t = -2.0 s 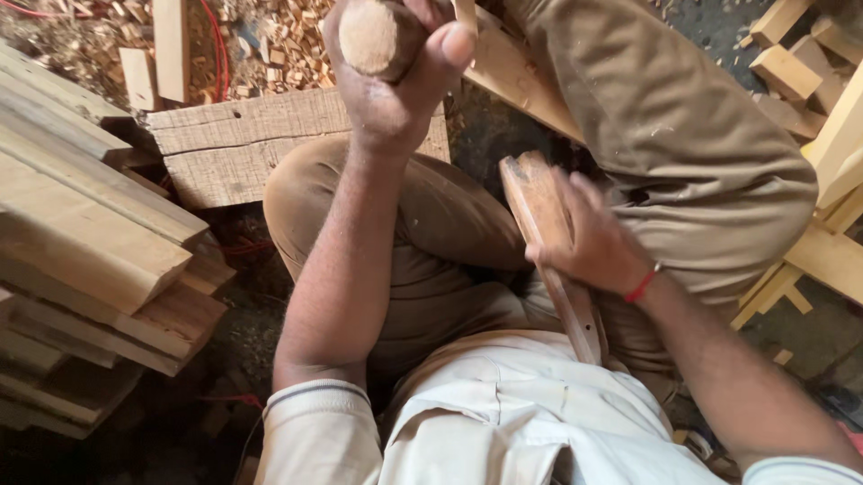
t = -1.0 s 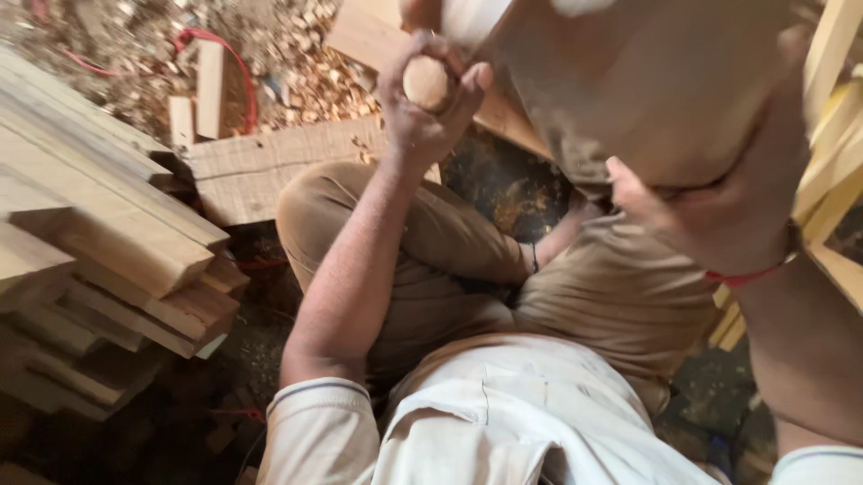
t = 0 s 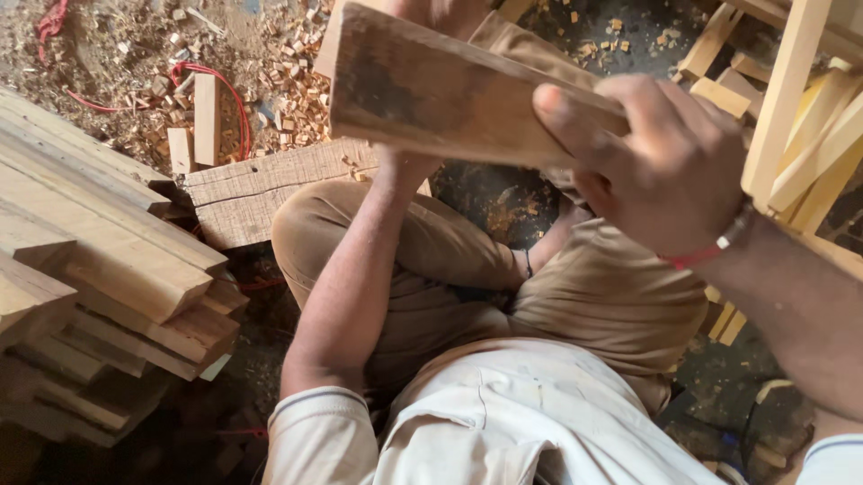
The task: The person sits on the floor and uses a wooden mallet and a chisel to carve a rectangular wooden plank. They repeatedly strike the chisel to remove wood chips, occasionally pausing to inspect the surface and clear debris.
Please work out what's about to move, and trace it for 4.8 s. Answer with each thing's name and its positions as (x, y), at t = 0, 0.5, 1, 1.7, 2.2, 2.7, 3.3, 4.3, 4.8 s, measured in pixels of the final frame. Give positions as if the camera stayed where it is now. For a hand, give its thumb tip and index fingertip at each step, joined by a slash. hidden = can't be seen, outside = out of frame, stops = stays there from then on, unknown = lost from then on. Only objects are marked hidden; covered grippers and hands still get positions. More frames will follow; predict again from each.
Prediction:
wooden mallet: (485, 97) (511, 84) (524, 70) (551, 45) (657, 51) (664, 54) (663, 65) (680, 105) (685, 115)
wooden-handled chisel: hidden hidden hidden (425, 92) (435, 107) (414, 100) (379, 110) (358, 117) (378, 111)
left hand: (447, 124)/(425, 93) (412, 108)/(409, 98) (433, 97)/(427, 90) (474, 88)/(448, 73) (484, 105)/(455, 98) (465, 96)/(439, 95) (433, 92)/(412, 98) (409, 98)/(407, 100) (432, 98)/(420, 98)
right hand: (579, 132)/(546, 103) (614, 151)/(635, 84) (621, 128)/(633, 37) (591, 152)/(647, 36) (665, 57)/(627, 66) (689, 42)/(642, 45) (689, 52)/(651, 52) (701, 60)/(667, 71) (698, 65)/(674, 80)

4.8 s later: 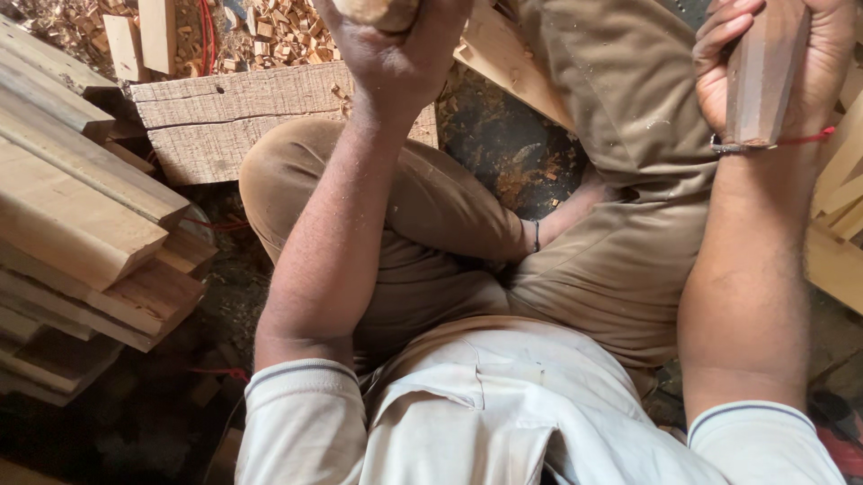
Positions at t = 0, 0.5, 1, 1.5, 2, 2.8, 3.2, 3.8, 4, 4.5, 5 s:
wooden mallet: (766, 61) (772, 64) (766, 67) (763, 72) (754, 94) (544, 11) (570, 15) (648, 20) (623, 11) outside (618, 6)
wooden-handled chisel: (382, 12) (390, 11) (392, 13) hidden hidden hidden hidden (413, 5) hidden hidden hidden
left hand: (460, 1)/outside outside/(445, 31) outside/(449, 29) unknown
right hand: outside/(767, 9) outside/(777, 9) outside/(778, 16) outside/(779, 14) (792, 63)/(780, 33) (779, 74)/outside (786, 121)/(835, 42) (786, 131)/outside (783, 122)/outside (768, 106)/(850, 25) (769, 109)/(832, 33)

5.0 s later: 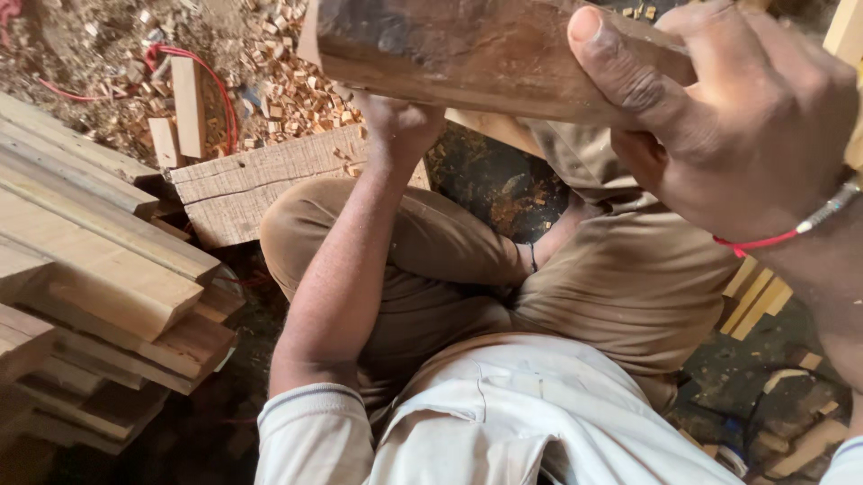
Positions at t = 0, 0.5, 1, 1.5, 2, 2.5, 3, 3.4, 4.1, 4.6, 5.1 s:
wooden mallet: (506, 57) (492, 67) (551, 268) (516, 277) (535, 300) stops
wooden-handled chisel: hidden hidden (267, 73) (266, 77) (290, 97) (263, 139) (257, 142) (257, 133) (268, 137) (266, 103) (300, 121)
narrow pale wooden slat: hidden hidden (413, 67) (413, 67) (413, 67) outside (807, 84) (862, 169) (832, 161) outside outside
left hand: (436, 88)/(434, 81) (436, 84)/(434, 72) (302, 29)/(289, 92) (296, 45)/(288, 76) (331, 78)/(312, 88) (283, 90)/(260, 102) (274, 99)/(260, 112) (280, 93)/(262, 104) (282, 90)/(277, 107) (300, 77)/(271, 78) (347, 100)/(324, 109)
right hand: (637, 110)/(607, 57) (597, 130)/(575, 60) (553, 325)/(554, 237) (503, 317)/(526, 258) (465, 201)/(483, 140) (473, 112)/(467, 106) (807, 139)/(791, 137) (824, 225)/(809, 219) (823, 219)/(819, 207) outside (620, 58)/(602, 39)

